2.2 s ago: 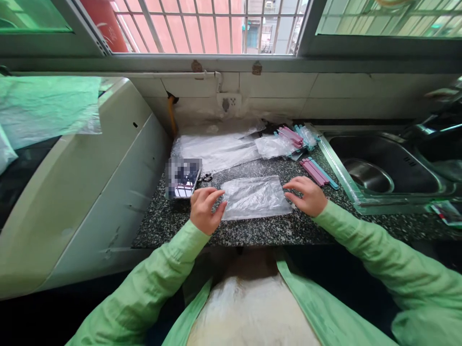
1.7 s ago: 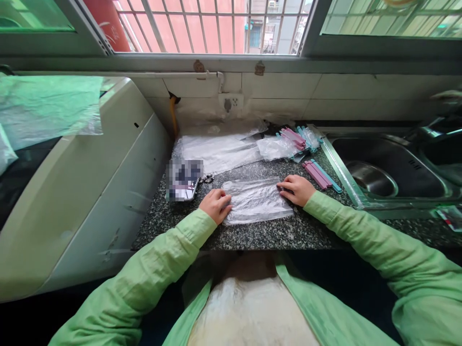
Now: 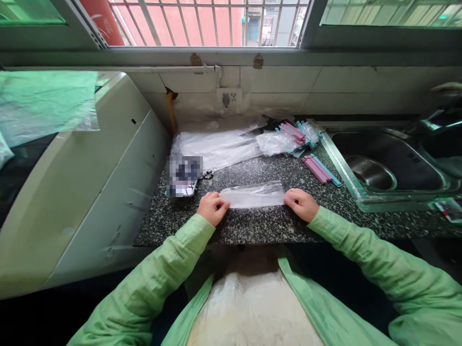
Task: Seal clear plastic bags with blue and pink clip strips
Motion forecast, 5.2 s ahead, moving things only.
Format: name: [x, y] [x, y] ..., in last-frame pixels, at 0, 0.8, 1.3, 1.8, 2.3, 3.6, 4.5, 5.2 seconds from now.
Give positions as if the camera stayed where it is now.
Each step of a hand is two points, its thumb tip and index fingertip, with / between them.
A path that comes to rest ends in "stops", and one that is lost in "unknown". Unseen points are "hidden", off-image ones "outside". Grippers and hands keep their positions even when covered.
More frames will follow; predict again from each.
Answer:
folded clear plastic bag: [253, 196] [257, 193] [261, 194] [259, 192] [248, 192] [250, 214] [250, 214] [246, 191]
left hand: [228, 203]/[227, 207] [239, 195]/[241, 190] [244, 202]/[242, 193] [239, 204]/[237, 200] [234, 199]/[234, 198] unknown
right hand: [283, 198]/[285, 204] [274, 184]/[272, 180] [280, 192]/[279, 185] [286, 192]/[286, 193] [259, 197]/[262, 196] [270, 190]/[280, 192] [255, 176]/[259, 180] [263, 202]/[254, 198]

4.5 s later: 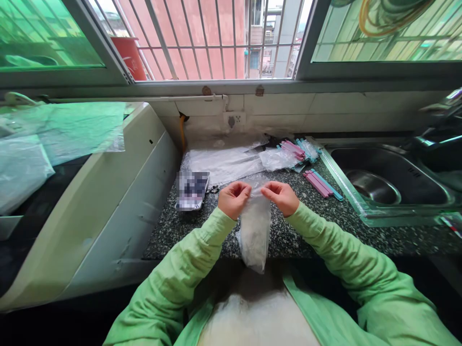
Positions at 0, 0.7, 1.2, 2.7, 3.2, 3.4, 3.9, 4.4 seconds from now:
folded clear plastic bag: [255, 227] [251, 205] [260, 222] [247, 228] [241, 230] [240, 231] [240, 231] [238, 235]
left hand: [256, 186]/[250, 192] [252, 181]/[248, 188] [254, 192]/[249, 197] [244, 195]/[244, 195] [241, 191]/[241, 195] [237, 183]/[238, 196] [237, 184]/[238, 199] [237, 186]/[241, 199]
right hand: [259, 190]/[263, 195] [267, 215]/[259, 212] [276, 223]/[277, 221] [256, 191]/[255, 192] [256, 196]/[253, 196] [256, 196]/[253, 197] [249, 201]/[256, 199] [251, 202]/[256, 203]

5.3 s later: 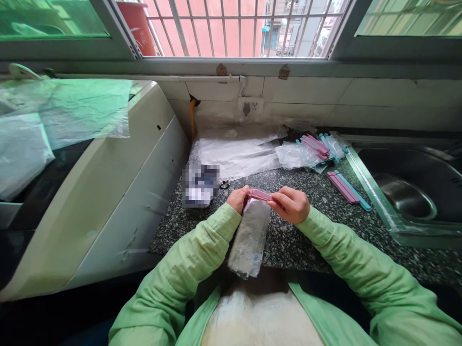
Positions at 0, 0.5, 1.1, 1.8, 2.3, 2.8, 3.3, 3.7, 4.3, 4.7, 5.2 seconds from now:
folded clear plastic bag: [250, 236] [250, 235] [249, 230] [248, 227] [246, 227] [249, 230] [250, 224] stops
pink sealing clip: [261, 195] [264, 194] [273, 196] [281, 193] [283, 192] [286, 194] [292, 187] [279, 188] [283, 194] stops
left hand: [252, 184]/[252, 197] [251, 183]/[250, 195] [248, 179]/[245, 193] [241, 179]/[242, 189] [240, 179]/[241, 189] [245, 179]/[248, 190] [254, 191]/[250, 190] [254, 192]/[251, 192] [256, 193]/[252, 186] [254, 189]/[249, 191] [252, 187]/[246, 190]
right hand: [268, 202]/[271, 199] [274, 200]/[275, 197] [282, 196]/[283, 195] [292, 193]/[294, 194] [292, 194]/[293, 193] [278, 200]/[280, 192] [287, 188]/[287, 185] [275, 189]/[276, 187] [278, 195]/[278, 192] [276, 197]/[275, 195] [283, 197]/[282, 191]

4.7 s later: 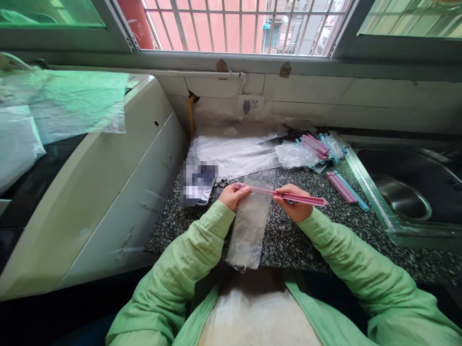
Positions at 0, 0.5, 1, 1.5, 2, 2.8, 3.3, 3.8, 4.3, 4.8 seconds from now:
folded clear plastic bag: [249, 227] [249, 225] [250, 227] [250, 228] [253, 231] [252, 234] [253, 236] [261, 220] [274, 205] [263, 237]
pink sealing clip: [279, 195] [279, 194] [270, 194] [256, 190] [255, 189] [258, 191] [260, 194] [267, 181] [281, 168] [262, 193]
left hand: [253, 188]/[248, 190] [251, 186]/[245, 189] [254, 187]/[247, 192] [254, 189]/[248, 191] [253, 191]/[250, 190] [255, 188]/[251, 190] [258, 190]/[250, 199] [265, 201]/[261, 206] [271, 211]/[259, 219] [262, 192]/[255, 195]
right hand: [275, 196]/[274, 194] [282, 196]/[281, 191] [277, 199]/[276, 195] [273, 197]/[267, 193] [272, 196]/[266, 192] [270, 197]/[269, 189] [267, 200]/[270, 203] [275, 187]/[277, 191] [289, 174]/[289, 178] [269, 196]/[272, 199]

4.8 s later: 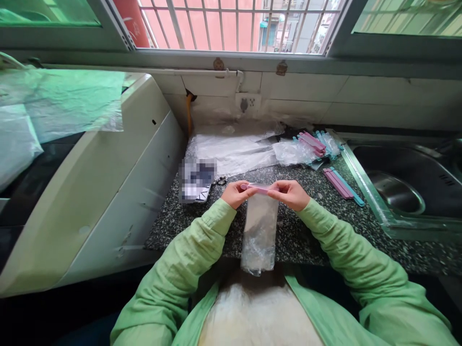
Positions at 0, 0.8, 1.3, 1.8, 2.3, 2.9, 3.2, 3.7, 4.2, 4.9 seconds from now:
folded clear plastic bag: [260, 230] [255, 199] [265, 213] [284, 211] [306, 150] [305, 147] [298, 149] stops
pink sealing clip: [260, 189] [241, 168] [258, 179] [277, 175] [324, 130] [321, 141] [320, 142] hidden hidden hidden
wrinkled clear plastic bag: hidden hidden hidden hidden hidden hidden hidden [267, 137] [272, 123] [278, 168]
left hand: [259, 188]/[253, 192] [232, 169]/[231, 176] [251, 178]/[245, 184] [279, 175]/[270, 175] [289, 158]/[288, 159] [288, 149]/[283, 145] [276, 135]/[272, 139] [262, 143]/[259, 142] [269, 130]/[266, 124] [260, 181]/[260, 174]
right hand: [267, 192]/[270, 195] [267, 215]/[273, 218] [274, 189]/[274, 180] [290, 179]/[289, 175] [328, 141]/[330, 140] [326, 143]/[328, 146] [316, 128]/[316, 130] [279, 129]/[282, 129] [293, 104]/[292, 109] [303, 183]/[298, 184]

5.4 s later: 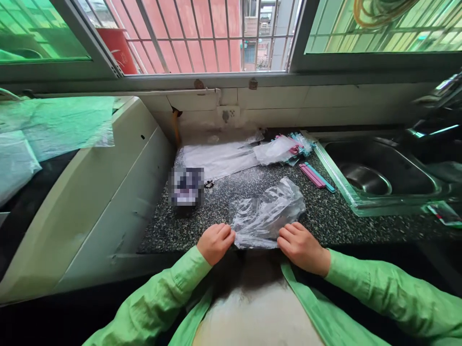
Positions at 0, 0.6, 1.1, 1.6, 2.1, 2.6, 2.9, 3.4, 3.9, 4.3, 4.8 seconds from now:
wrinkled clear plastic bag: [266, 215] [271, 225] [264, 213] [262, 205] [265, 210] [266, 219] [265, 220] [258, 191] [262, 213] [261, 217] [262, 217]
left hand: [232, 236]/[234, 236] [235, 202]/[229, 208] [221, 199]/[220, 203] [219, 201]/[219, 193] [229, 226]/[233, 225] [216, 209]/[220, 203] [224, 201]/[222, 201] [210, 195]/[211, 196] [220, 242]/[223, 243] [221, 248]/[223, 248] [219, 248]/[222, 248]
right hand: [279, 242]/[285, 247] [296, 186]/[306, 195] [296, 185]/[303, 187] [300, 189]/[304, 194] [304, 208]/[315, 210] [303, 191]/[312, 195] [293, 194]/[303, 194] [314, 183]/[316, 185] [314, 220]/[312, 219] [258, 192]/[260, 191] [252, 185]/[251, 184]

